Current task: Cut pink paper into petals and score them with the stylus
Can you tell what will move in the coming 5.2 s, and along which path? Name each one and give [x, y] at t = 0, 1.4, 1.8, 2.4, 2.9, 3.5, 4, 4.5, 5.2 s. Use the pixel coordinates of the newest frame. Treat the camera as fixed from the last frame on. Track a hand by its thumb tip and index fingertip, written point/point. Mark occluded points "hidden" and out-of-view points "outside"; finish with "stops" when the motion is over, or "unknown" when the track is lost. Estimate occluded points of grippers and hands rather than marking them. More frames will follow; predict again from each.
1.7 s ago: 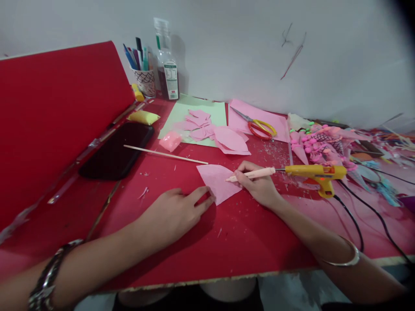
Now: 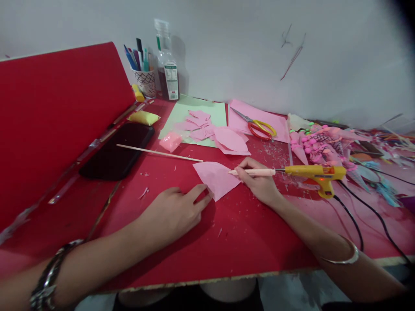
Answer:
cream stylus pen: [253, 172] [260, 169] [248, 187] [256, 174] [267, 167] [246, 187] [247, 177] [252, 177] [250, 178]
right hand: [237, 169]/[241, 175] [247, 163]/[250, 173] [230, 190]/[233, 197] [242, 172]/[246, 183] [254, 162]/[258, 173] [229, 187]/[237, 193] [231, 175]/[238, 182] [235, 174]/[239, 182] [235, 178]/[241, 184]

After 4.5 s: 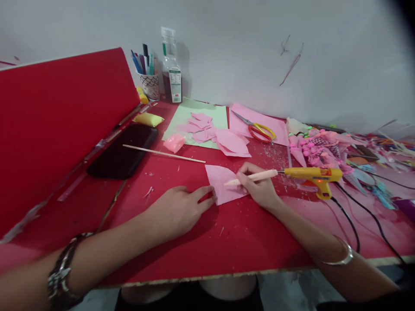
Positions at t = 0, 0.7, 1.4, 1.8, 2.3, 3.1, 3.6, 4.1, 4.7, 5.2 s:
cream stylus pen: [253, 178] [251, 178] [251, 168] [252, 172] [242, 187] [241, 170] [245, 178] [255, 165] [267, 233] outside
left hand: [197, 206]/[212, 200] [197, 207]/[212, 201] [197, 206]/[211, 200] [198, 207]/[213, 201] [200, 207]/[211, 203] [200, 205]/[213, 203] [197, 201]/[204, 200] [201, 195]/[211, 161] [233, 252]/[258, 192] unknown
right hand: [237, 175]/[240, 182] [236, 178]/[242, 185] [238, 164]/[242, 172] [237, 167]/[237, 171] [228, 188]/[233, 195] [227, 169]/[227, 171] [231, 175]/[232, 182] [263, 156]/[240, 160] [269, 242]/[252, 258] outside

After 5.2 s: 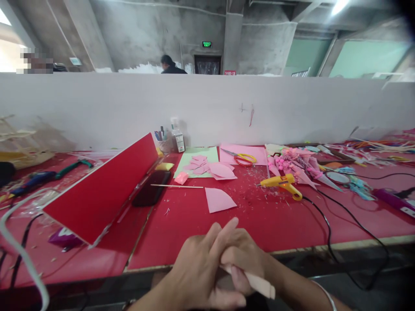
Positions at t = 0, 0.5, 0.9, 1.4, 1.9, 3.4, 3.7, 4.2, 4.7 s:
cream stylus pen: [248, 278] [228, 247] [140, 183] [138, 190] stops
fan-shaped pink paper piece: [219, 200] [219, 200] [219, 200] [216, 200] [217, 199] [225, 226] stops
left hand: [247, 310]/[233, 221] [213, 232]/[213, 211] [148, 192]/[143, 185] [181, 207]/[184, 199] [188, 224]/[192, 215] [221, 241]/[227, 236] [220, 237]/[226, 232] [216, 238]/[224, 235] [220, 237]/[221, 237]
right hand: [227, 269]/[229, 273] [214, 249]/[208, 236] [226, 231]/[219, 227] [219, 208]/[215, 184] [219, 203]/[212, 185] [240, 240]/[238, 236] [236, 243]/[234, 234] [240, 238]/[235, 238] [242, 234]/[240, 239]

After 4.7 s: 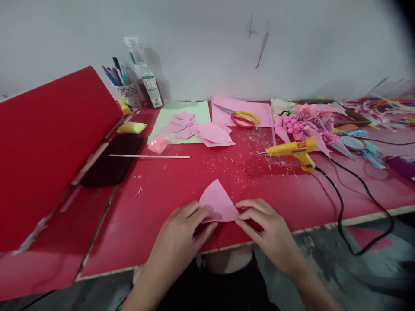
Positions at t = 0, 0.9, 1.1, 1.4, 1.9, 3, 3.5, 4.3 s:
left hand: [212, 223]/[213, 220] [210, 220]/[211, 218] [211, 225]/[218, 220] [209, 227]/[218, 223] [211, 221]/[214, 219] [208, 210]/[197, 221] [208, 211]/[197, 222] [210, 210]/[198, 212]
right hand: [240, 220]/[238, 225] [251, 215]/[242, 215] [246, 221]/[239, 215] [249, 215]/[241, 215] [245, 213]/[241, 216] [241, 209]/[242, 214] [253, 210]/[243, 209] [226, 209]/[229, 210]

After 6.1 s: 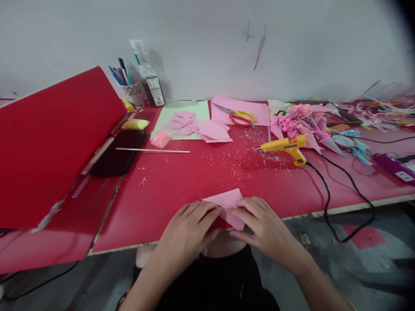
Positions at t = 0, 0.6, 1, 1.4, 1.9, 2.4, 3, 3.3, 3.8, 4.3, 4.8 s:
fan-shaped pink paper piece: [227, 206] [230, 202] [230, 200] [231, 200] [231, 201] [234, 199] [230, 199] [232, 201] [234, 202] [228, 201] [225, 197]
left hand: [216, 228]/[221, 214] [222, 216]/[224, 208] [220, 211]/[222, 211] [219, 206]/[210, 213] [209, 204]/[218, 194] [228, 245]/[234, 210] [199, 230]/[209, 211] [198, 232]/[210, 211] [203, 234]/[210, 210] [213, 216]/[221, 194] [217, 241]/[230, 211]
right hand: [232, 232]/[228, 214] [246, 212]/[234, 211] [236, 208]/[234, 212] [234, 201]/[237, 206] [241, 198]/[242, 193] [241, 198]/[240, 193] [216, 235]/[211, 208] [233, 236]/[230, 205] [263, 221]/[260, 199] [239, 202]/[234, 202] [251, 199]/[240, 202]

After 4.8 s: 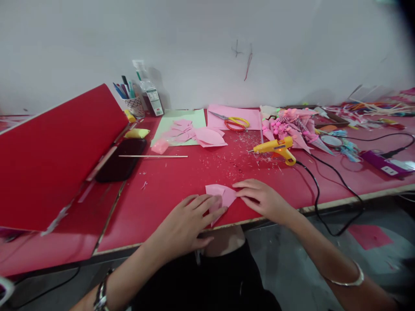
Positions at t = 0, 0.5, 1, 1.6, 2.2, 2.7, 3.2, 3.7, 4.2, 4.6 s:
fan-shaped pink paper piece: [221, 196] [217, 194] [215, 193] [213, 192] [211, 192] [211, 183] stops
yellow hot glue gun: [278, 148] [278, 145] [278, 143] [248, 183] [253, 176] [271, 151] [241, 140] [217, 142] [216, 140] [215, 139]
long translucent glue stick: [261, 128] [261, 128] [261, 128] [261, 128] [261, 128] [261, 128] [261, 128] [262, 124] [264, 88] [332, 102]
left hand: [214, 238]/[226, 209] [227, 227]/[218, 191] [208, 240]/[216, 201] [210, 236]/[217, 199] [210, 240]/[214, 197] [175, 193]/[177, 184] [242, 171]/[243, 166] [231, 164]/[228, 172] unknown
right hand: [245, 197]/[235, 200] [278, 160]/[288, 148] [279, 156]/[283, 149] [258, 191]/[255, 181] [262, 183]/[263, 180] [269, 165]/[272, 169] [238, 158]/[236, 155] [258, 138]/[261, 136] [252, 115]/[249, 122] [248, 113]/[246, 119]

